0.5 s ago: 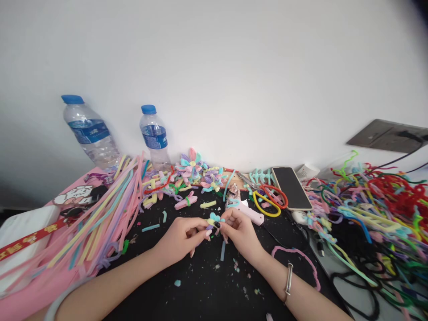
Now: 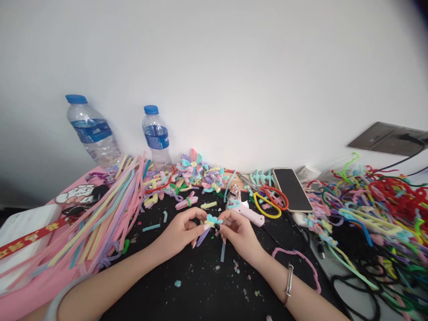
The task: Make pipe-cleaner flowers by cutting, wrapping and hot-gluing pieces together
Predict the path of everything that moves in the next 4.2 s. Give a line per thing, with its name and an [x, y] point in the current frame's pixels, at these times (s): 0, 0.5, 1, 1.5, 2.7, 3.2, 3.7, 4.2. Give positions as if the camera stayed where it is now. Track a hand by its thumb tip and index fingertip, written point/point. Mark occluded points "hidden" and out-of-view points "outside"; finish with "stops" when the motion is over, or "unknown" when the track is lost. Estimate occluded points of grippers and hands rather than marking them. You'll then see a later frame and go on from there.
purple, blue and yellow pipe-cleaner flower: [210, 223] [209, 223] [211, 221] [201, 205] [210, 216] [211, 217] [210, 218] [208, 214]
left hand: [210, 224]/[207, 221] [212, 225]/[209, 226] [212, 228]/[209, 228] [204, 212]/[198, 217] [208, 227]/[210, 230] [209, 228]/[209, 232] [210, 226]/[208, 236] [208, 219]/[207, 232]

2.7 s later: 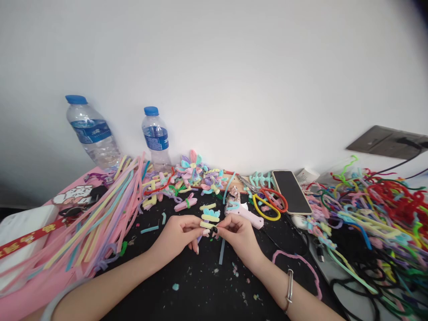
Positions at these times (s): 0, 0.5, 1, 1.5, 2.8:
purple, blue and yellow pipe-cleaner flower: [209, 218] [210, 219] [209, 220] [207, 216] [200, 203]
left hand: [207, 229]/[208, 232] [208, 230]/[208, 234] [209, 229]/[206, 239] [207, 221]/[206, 234] [201, 212]/[203, 215]

